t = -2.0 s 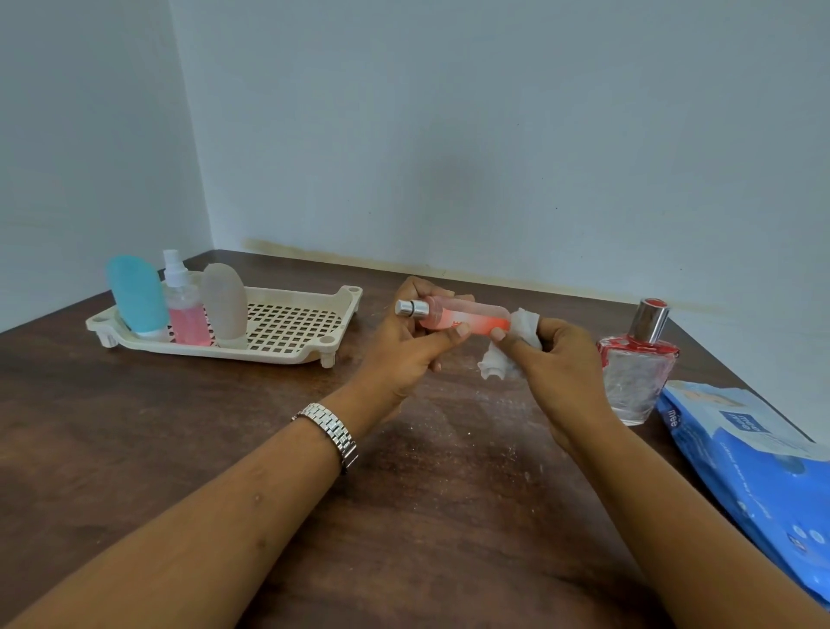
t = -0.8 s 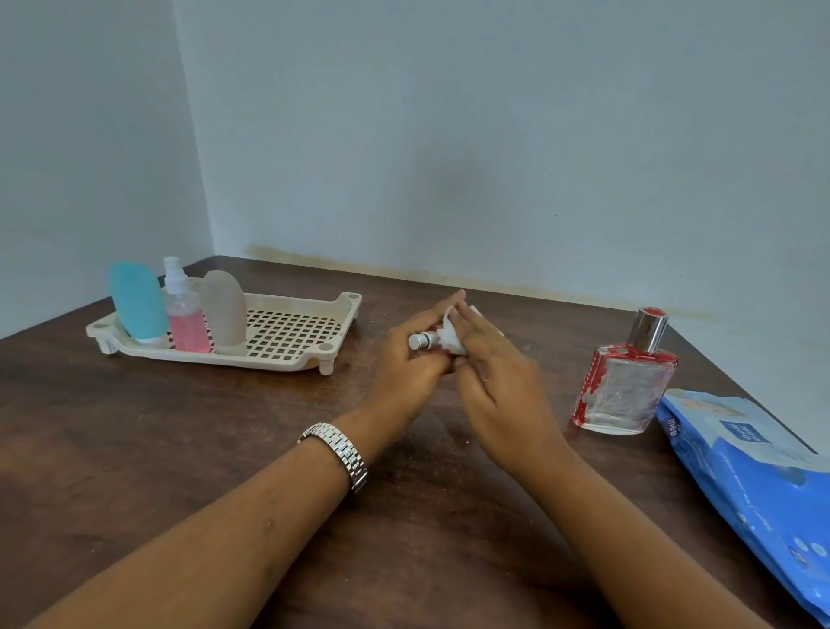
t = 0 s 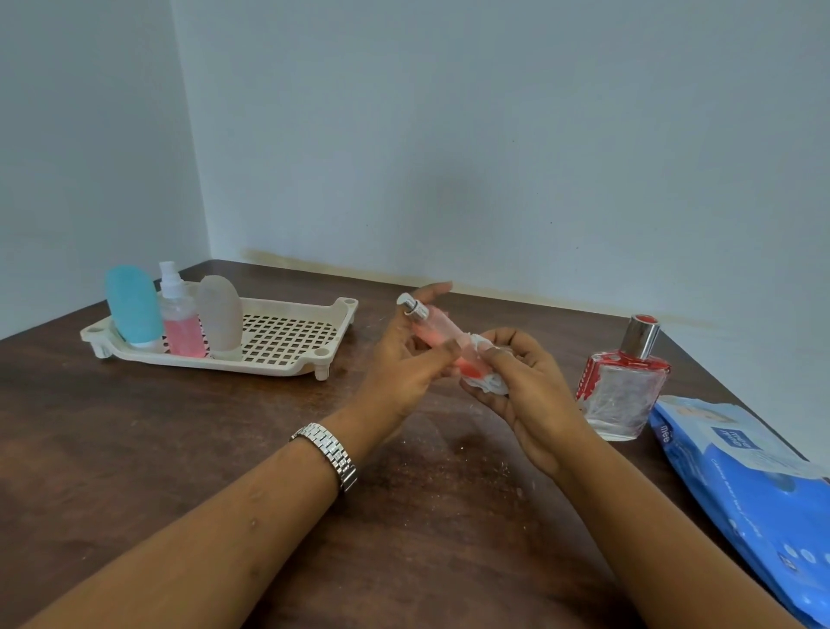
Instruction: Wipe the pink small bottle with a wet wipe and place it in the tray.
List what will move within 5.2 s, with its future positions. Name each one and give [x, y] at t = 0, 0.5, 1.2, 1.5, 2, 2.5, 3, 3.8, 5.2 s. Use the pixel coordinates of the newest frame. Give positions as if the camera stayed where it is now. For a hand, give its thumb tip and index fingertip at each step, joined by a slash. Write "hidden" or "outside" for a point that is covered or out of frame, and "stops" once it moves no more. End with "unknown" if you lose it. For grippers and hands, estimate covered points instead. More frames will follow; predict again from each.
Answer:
small pink perfume bottle with silver sprayer: [445, 336] [460, 342] [419, 314] [460, 345] [454, 342] [439, 342] [460, 365] [448, 353] [429, 326]
white wet wipe: [488, 367] [491, 342] [428, 355] [482, 333] [464, 348] [445, 364] [493, 349] [467, 355] [452, 365]
left hand: [465, 338]/[453, 286] [468, 340]/[454, 313] [417, 312]/[416, 298] [468, 341]/[467, 326] [471, 329]/[448, 321] [432, 309]/[444, 321] [463, 337]/[472, 347] [449, 317]/[464, 336] [423, 319]/[434, 319]
right hand: [480, 346]/[474, 345] [473, 335]/[465, 315] [442, 371]/[424, 335] [485, 337]/[480, 320] [460, 339]/[451, 323] [441, 367]/[439, 354] [492, 336]/[490, 324] [465, 350]/[464, 338] [432, 378]/[441, 341]

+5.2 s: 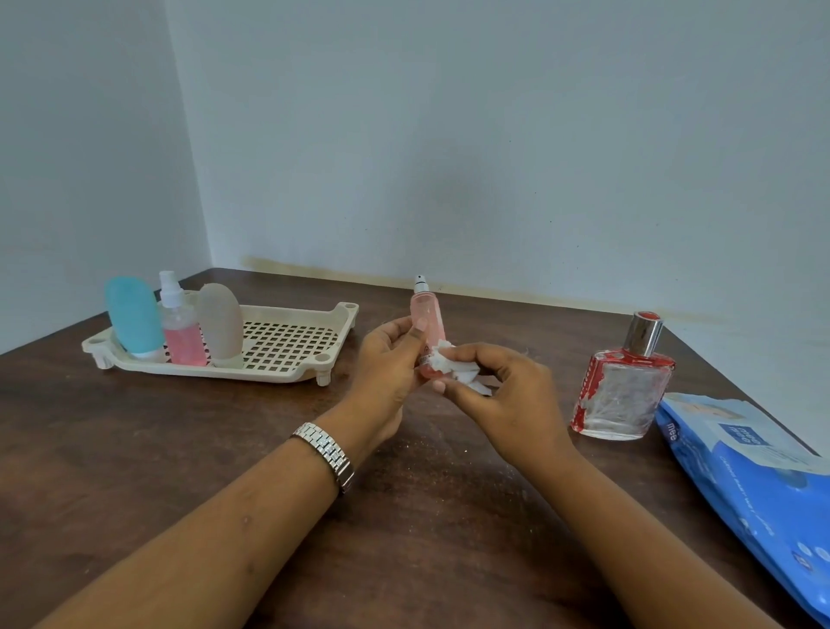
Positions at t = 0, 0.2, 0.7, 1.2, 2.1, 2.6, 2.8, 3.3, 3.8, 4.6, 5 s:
small pink perfume bottle with silver sprayer: [429, 328] [428, 327] [433, 328] [433, 331] [478, 372] [467, 365] [461, 364] [473, 372] [494, 382] [451, 352] [454, 350]
white wet wipe: [454, 367] [463, 359] [481, 352] [489, 355] [494, 313] [504, 332] [491, 334] [480, 338] [486, 337] [497, 334] [452, 332]
left hand: [423, 322]/[435, 321] [428, 323]/[438, 321] [460, 334]/[433, 303] [464, 335]/[430, 307] [501, 378]/[496, 348] [484, 374]/[478, 306] [483, 371]/[477, 306] [476, 393]/[473, 353] [481, 403]/[486, 365] [479, 351]/[470, 353] [459, 339]/[471, 334]
right hand: [433, 381]/[441, 344] [434, 377]/[450, 332] [457, 363]/[467, 336] [463, 356]/[476, 345] [491, 328]/[487, 303] [478, 333]/[514, 320] [479, 339]/[485, 331] [491, 342]/[485, 357] [505, 329]/[515, 384] [499, 330]/[489, 314] [466, 350]/[454, 308]

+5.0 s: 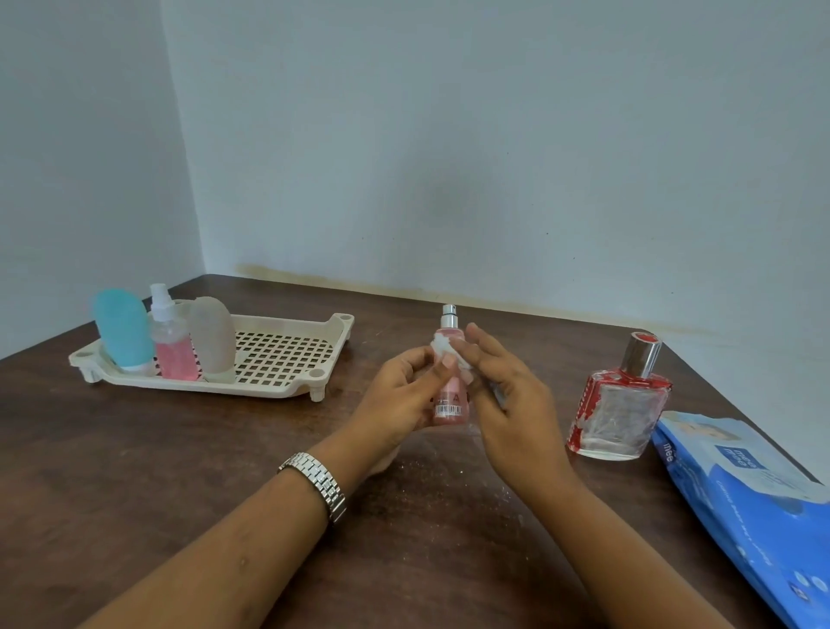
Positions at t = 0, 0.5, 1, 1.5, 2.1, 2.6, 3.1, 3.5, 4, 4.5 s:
small pink perfume bottle with silver sprayer: [450, 370] [418, 343] [412, 344] [421, 346] [273, 322] [250, 336] [254, 339] [257, 339] [248, 339] [248, 340]
white wet wipe: [449, 351] [454, 377] [462, 388] [472, 392] [435, 378] [375, 395] [390, 397] stops
left hand: [455, 359]/[468, 353] [412, 323]/[433, 329] [419, 330]/[412, 325] [438, 340]/[416, 318] [291, 334]/[264, 311] [254, 320]/[195, 304] [263, 336]/[220, 321] [266, 341]/[216, 320] [255, 340]/[202, 318] [268, 346]/[201, 320]
right hand: [463, 370]/[451, 328] [459, 373]/[454, 363] [460, 376]/[456, 368] [468, 382]/[461, 372] [436, 368]/[430, 365] [376, 381]/[368, 377] [394, 384]/[386, 368] stops

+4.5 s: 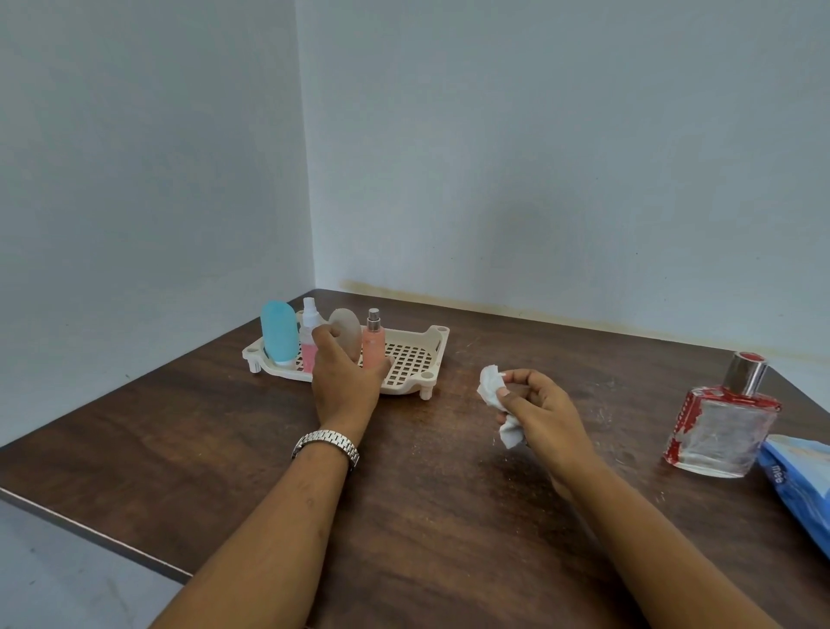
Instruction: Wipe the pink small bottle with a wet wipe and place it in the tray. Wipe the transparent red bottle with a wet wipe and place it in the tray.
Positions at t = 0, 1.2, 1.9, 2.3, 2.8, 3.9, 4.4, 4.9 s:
white wet wipe: [497, 399] [793, 379] [718, 378] [571, 329] [599, 344] [578, 338] [580, 367] [582, 358]
transparent red perfume bottle with silver cap: [724, 424] [724, 424] [602, 404] [568, 406] [567, 405] [555, 407] stops
left hand: [389, 351]/[340, 327] [729, 368]/[721, 351] [631, 351]/[637, 338] [593, 353]/[595, 343] [590, 356]/[593, 341] [561, 350]/[571, 352] [556, 346]/[566, 353] [556, 332]/[571, 351]
right hand: [502, 387]/[496, 375] [812, 385]/[788, 363] [739, 380]/[710, 347] [590, 333]/[565, 316] [594, 338]/[595, 351] [577, 358]/[578, 311] [574, 367]/[569, 344] [559, 379]/[550, 361]

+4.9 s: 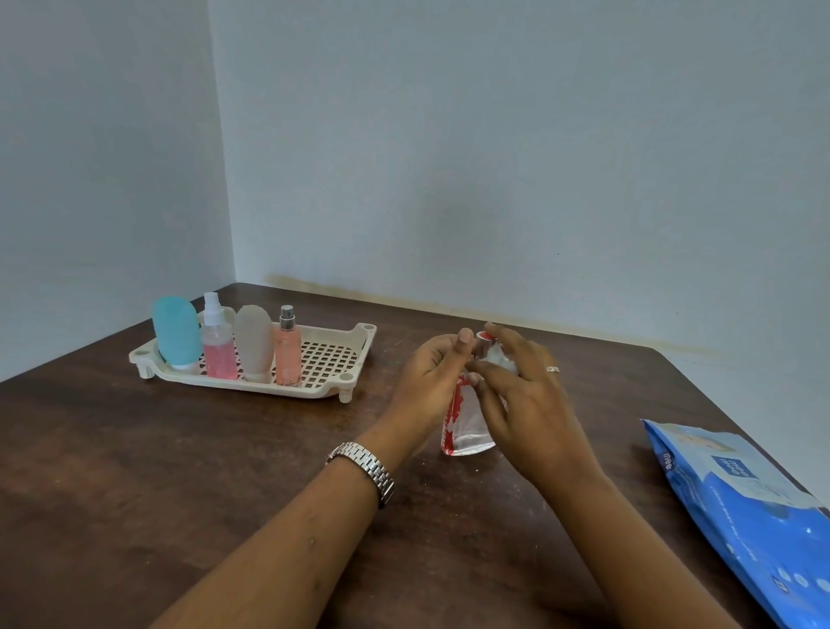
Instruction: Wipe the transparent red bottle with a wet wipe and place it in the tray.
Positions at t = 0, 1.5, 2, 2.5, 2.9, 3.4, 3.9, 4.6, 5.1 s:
white wet wipe: [498, 357] [497, 345] [510, 349] [511, 362] [512, 372] [507, 378] [508, 383] [487, 362] [453, 404]
transparent red perfume bottle with silver cap: [468, 406] [482, 409] [488, 413] [486, 410] [485, 407] [468, 400] [477, 410] [460, 413] [457, 418]
left hand: [471, 331]/[488, 350] [495, 360]/[483, 345] [503, 367]/[496, 348] [502, 364]/[502, 326] [500, 365]/[500, 335] [484, 359]/[480, 334] [504, 366]/[486, 350] [469, 354]/[475, 348] [471, 356]/[470, 356]
right hand: [476, 379]/[468, 361] [499, 351]/[494, 312] [520, 337]/[502, 328] [498, 344]/[480, 363] [517, 355]/[505, 356] [515, 367]/[500, 365] [514, 362]/[501, 354] [491, 359]/[489, 356] [463, 428]/[451, 408]

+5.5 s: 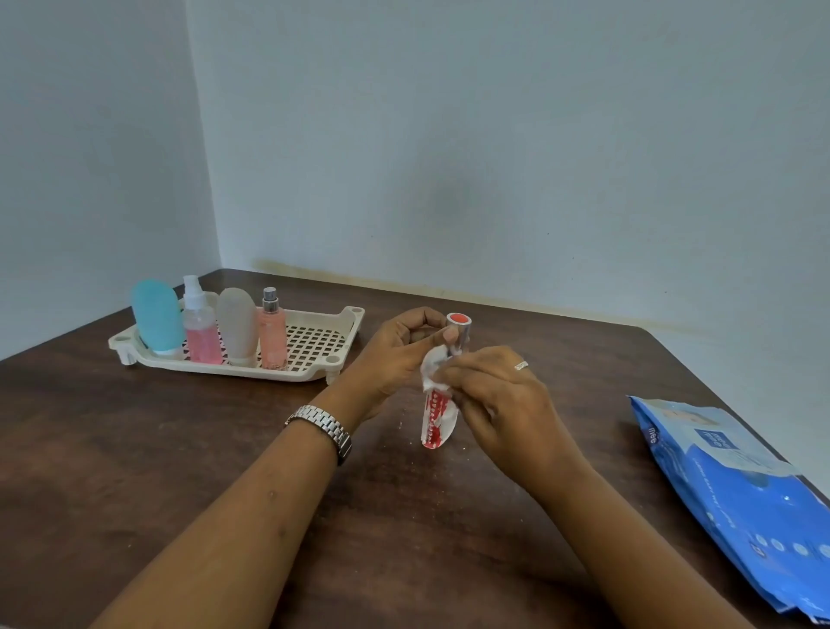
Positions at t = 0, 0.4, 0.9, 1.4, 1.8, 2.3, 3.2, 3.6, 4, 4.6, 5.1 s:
white wet wipe: [436, 367] [512, 354] [462, 356] [459, 371] [455, 364] [449, 366] [410, 380] [407, 362] [417, 394] [463, 355] [455, 360]
transparent red perfume bottle with silver cap: [442, 394] [437, 382] [434, 381] [428, 375] [422, 373] [390, 352] [379, 334] [404, 339] [413, 347] [424, 380] [442, 395]
left hand: [455, 334]/[459, 333] [438, 313]/[462, 328] [438, 315]/[463, 333] [421, 307]/[443, 322] [393, 302]/[425, 326] [330, 298]/[367, 303] [309, 294]/[357, 292] [358, 295]/[399, 303] [381, 299]/[421, 317] [396, 303]/[430, 324] [415, 324]/[461, 349]
right hand: [447, 387]/[432, 371] [514, 352]/[512, 324] [471, 348]/[451, 324] [467, 361]/[448, 354] [462, 357]/[445, 351] [451, 367]/[445, 355] [416, 380]/[414, 368] [418, 383]/[407, 380] [415, 391]/[413, 381] [473, 351]/[464, 327] [460, 364]/[447, 341]

